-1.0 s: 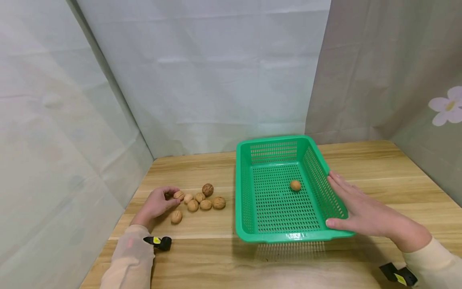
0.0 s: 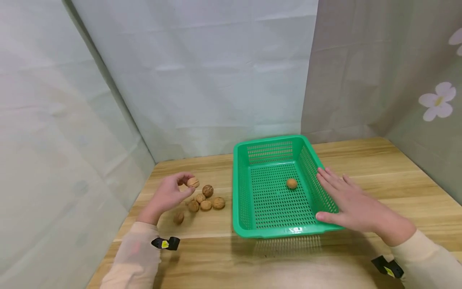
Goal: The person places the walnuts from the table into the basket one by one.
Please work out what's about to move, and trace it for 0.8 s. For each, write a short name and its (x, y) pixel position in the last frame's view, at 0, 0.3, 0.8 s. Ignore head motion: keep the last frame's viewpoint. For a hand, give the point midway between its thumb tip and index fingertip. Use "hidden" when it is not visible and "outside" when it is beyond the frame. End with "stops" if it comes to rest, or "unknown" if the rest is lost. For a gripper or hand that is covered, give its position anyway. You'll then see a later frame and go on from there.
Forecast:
light brown ridged walnut: (193, 183) (222, 175) (260, 152)
left hand: (187, 183) (216, 176) (254, 155)

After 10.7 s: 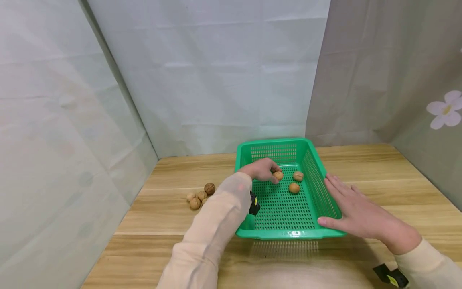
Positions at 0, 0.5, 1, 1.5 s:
left hand: (274, 178) (272, 178) (271, 173) (274, 165)

